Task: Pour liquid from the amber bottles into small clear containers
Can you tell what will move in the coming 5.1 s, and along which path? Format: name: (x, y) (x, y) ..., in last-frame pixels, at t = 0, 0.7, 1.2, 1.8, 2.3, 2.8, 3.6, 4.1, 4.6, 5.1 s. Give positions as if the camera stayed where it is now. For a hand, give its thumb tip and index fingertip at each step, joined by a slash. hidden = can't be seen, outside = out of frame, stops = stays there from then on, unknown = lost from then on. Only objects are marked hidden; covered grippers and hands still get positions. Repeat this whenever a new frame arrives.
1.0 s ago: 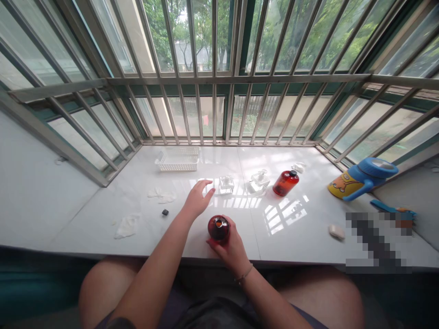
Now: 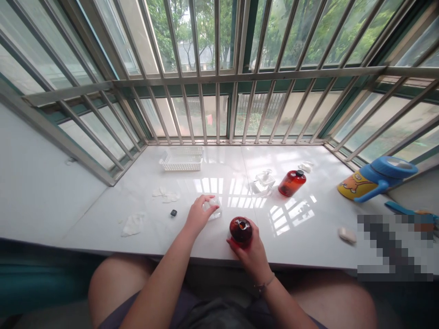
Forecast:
left hand: (217, 205)/(212, 205) (219, 209)/(213, 202) (219, 208)/(212, 202) (219, 208)/(212, 201) (220, 209)/(209, 201) (181, 213)/(177, 205) (189, 210)/(186, 202) (217, 204)/(217, 198) (219, 200)/(217, 194) (217, 198)/(215, 195)

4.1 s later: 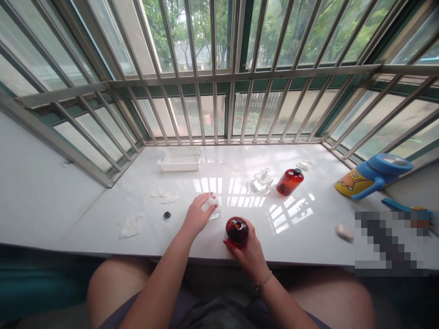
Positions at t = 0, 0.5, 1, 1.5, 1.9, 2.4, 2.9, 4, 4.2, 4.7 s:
amber bottle: (237, 230) (236, 230) (237, 231) (237, 231) (236, 231) (236, 232) (232, 226) (232, 221) stops
square clear glass bottle: (212, 209) (212, 209) (211, 210) (211, 210) (211, 210) (211, 210) (211, 209) (217, 250) (231, 256) (269, 249)
small white bottle cap: (211, 200) (210, 197) (209, 195) (183, 196) (161, 195) (165, 195) (170, 196) stops
left hand: (216, 204)/(216, 198) (217, 200)/(215, 194) (215, 198)/(213, 195) (191, 197)/(190, 192) (166, 198)/(167, 191) (174, 199)/(175, 188) (214, 216)/(210, 197) (219, 271)/(218, 231) (233, 285)/(231, 233) (246, 236)/(226, 210)
right hand: (227, 240)/(241, 219) (228, 240)/(241, 219) (228, 241)/(241, 219) (228, 241)/(241, 219) (227, 241)/(241, 220) (227, 242)/(240, 220) (224, 238)/(233, 217) (214, 268)/(228, 228) (222, 275)/(235, 237) (259, 260)/(274, 235)

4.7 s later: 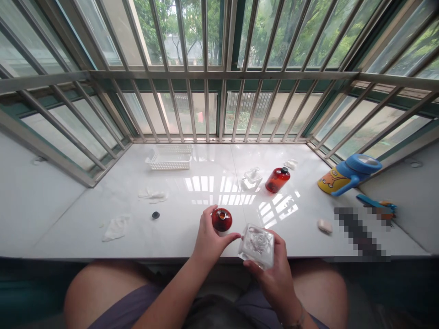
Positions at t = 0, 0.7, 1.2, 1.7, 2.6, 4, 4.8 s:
amber bottle: (222, 219) (215, 224) (208, 233) (209, 238) stops
square clear glass bottle: (257, 246) (247, 241) (242, 239) (239, 240) stops
left hand: (236, 234)/(216, 209) (225, 245)/(208, 208) (212, 249)/(209, 217) (209, 253)/(213, 225) (211, 256)/(216, 225) (216, 256)/(215, 225) (217, 260)/(214, 224)
right hand: (247, 258)/(262, 233) (240, 253)/(255, 230) (237, 250)/(249, 227) (234, 250)/(242, 227) (236, 250)/(241, 227) (244, 246)/(235, 222) (246, 246)/(234, 222)

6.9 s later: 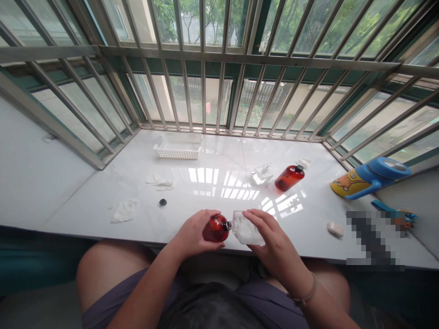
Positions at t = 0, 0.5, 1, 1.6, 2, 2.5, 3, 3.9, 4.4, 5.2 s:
right hand: (257, 236)/(243, 214) (260, 237)/(244, 214) (263, 237)/(244, 213) (263, 236)/(244, 214) (263, 234)/(244, 214) (264, 234)/(244, 214) (264, 232)/(243, 213) (263, 230)/(241, 214) (261, 228)/(240, 215) (260, 225)/(240, 214)

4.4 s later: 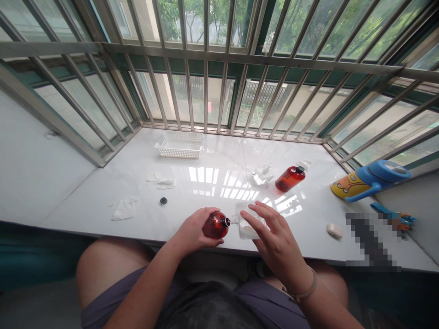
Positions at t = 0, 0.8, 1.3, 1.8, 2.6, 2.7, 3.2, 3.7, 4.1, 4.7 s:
right hand: (261, 228)/(242, 214) (261, 225)/(241, 214) (258, 224)/(239, 214) (255, 224)/(236, 215) (256, 224)/(236, 215) (255, 224)/(237, 215) (254, 225)/(235, 217) stops

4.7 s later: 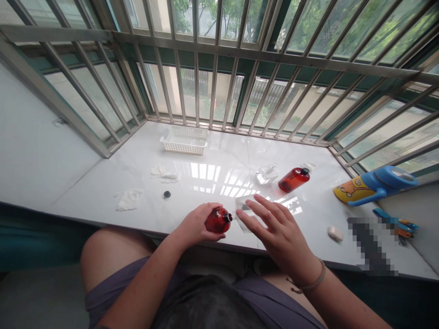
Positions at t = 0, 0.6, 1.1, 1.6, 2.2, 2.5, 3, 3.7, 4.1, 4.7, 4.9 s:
amber bottle: (218, 220) (218, 220) (218, 220) (218, 220) (217, 220) (217, 221) (222, 225) (226, 229) (229, 230) stops
square clear glass bottle: (248, 214) (247, 213) (247, 213) (248, 212) (246, 216) (248, 217) (256, 220) (260, 220) stops
left hand: (223, 238)/(222, 208) (223, 238)/(222, 208) (223, 238)/(222, 207) (223, 238)/(222, 207) (223, 239)/(222, 207) (223, 243)/(221, 207) (229, 247)/(227, 211) (235, 254)/(233, 215) (240, 257)/(236, 217) stops
right hand: (259, 221)/(238, 214) (257, 222)/(237, 215) (256, 221)/(237, 215) (258, 220)/(237, 214) (254, 220)/(240, 208) (244, 226)/(253, 204) (252, 231)/(253, 205) (260, 231)/(249, 205) (263, 234)/(248, 206) stops

